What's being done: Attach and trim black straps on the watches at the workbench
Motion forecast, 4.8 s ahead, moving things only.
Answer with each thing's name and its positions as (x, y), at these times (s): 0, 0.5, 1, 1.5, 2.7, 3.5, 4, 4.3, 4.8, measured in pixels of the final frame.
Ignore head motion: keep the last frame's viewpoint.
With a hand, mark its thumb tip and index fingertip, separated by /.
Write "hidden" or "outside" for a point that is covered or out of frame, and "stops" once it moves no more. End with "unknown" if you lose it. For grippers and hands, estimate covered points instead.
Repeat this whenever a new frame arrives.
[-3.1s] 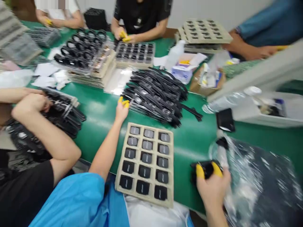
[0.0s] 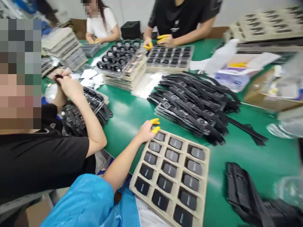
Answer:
black square smartwatch: (196, 153) (196, 153) (196, 153) (196, 153) (205, 148) (208, 154) (211, 159) stops
bunch of black straps: hidden hidden outside (268, 195) (278, 211) stops
black perforated watch strap: hidden hidden hidden hidden (223, 166) (219, 172) (215, 171) (218, 171) (220, 173)
left hand: (158, 128)/(159, 120) (158, 131)/(160, 122) (158, 127)/(161, 121) (165, 126)/(168, 118) (203, 151)/(207, 146) (198, 154)/(216, 153) unknown

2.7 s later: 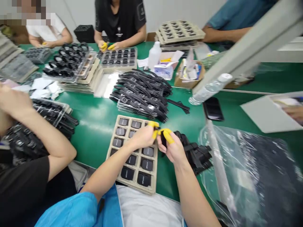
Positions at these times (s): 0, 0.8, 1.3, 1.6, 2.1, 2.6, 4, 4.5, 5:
black square smartwatch: (157, 129) (159, 133) (158, 137) (161, 137) (160, 136) (129, 113) (161, 137) (152, 126) (152, 126)
black perforated watch strap: (163, 139) (163, 144) (161, 145) (164, 144) (164, 145) (147, 122) hidden (142, 120) (141, 118)
black buckle watch strap: hidden hidden hidden hidden hidden hidden (164, 142) (160, 132) (161, 133)
left hand: (156, 132)/(158, 127) (153, 136)/(163, 130) unknown
right hand: (164, 131)/(161, 135) (161, 138)/(162, 145) (160, 138)/(163, 147) (164, 135)/(167, 148) (163, 137)/(164, 144) (163, 138)/(163, 142) (164, 136)/(163, 139) (165, 136)/(162, 137) (166, 134)/(161, 132)

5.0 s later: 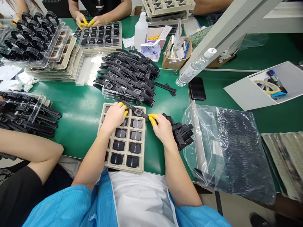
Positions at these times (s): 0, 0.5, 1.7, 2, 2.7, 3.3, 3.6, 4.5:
black square smartwatch: hidden hidden (143, 116) (143, 120) (144, 122) (143, 122) (143, 122) (130, 107)
black perforated watch strap: hidden hidden (149, 126) (148, 127) (148, 127) (147, 129) (147, 129) (141, 125)
left hand: (125, 112)/(125, 111) (123, 112)/(124, 113) (140, 120)/(148, 113) (139, 123)/(149, 117) (143, 125)/(145, 121) (142, 125)/(144, 122) (142, 123)/(146, 121) (135, 106)/(133, 103)
right hand: (151, 118)/(147, 117) (172, 124)/(179, 123) (147, 119)/(147, 125) (145, 121)/(145, 128) (145, 121)/(148, 129) (144, 124)/(146, 130) (144, 122)/(145, 130) (149, 120)/(148, 122)

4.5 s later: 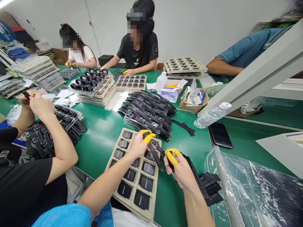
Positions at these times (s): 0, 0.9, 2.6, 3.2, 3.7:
black square smartwatch: (147, 136) (161, 152) (140, 136) stops
black perforated watch strap: (156, 156) (158, 166) (128, 126) (131, 129) (131, 129)
black buckle watch strap: (161, 151) (166, 163) (149, 144) stops
black watch strap: hidden hidden hidden (202, 186) (209, 175)
left hand: (153, 136)/(151, 133) (156, 153)/(169, 149) (134, 130)/(135, 131) (125, 135)/(126, 132) (127, 134)/(126, 132)
right hand: (165, 153)/(164, 155) (163, 155)/(164, 161) (154, 147)/(152, 144) (199, 187)/(201, 183) (214, 186)/(217, 187)

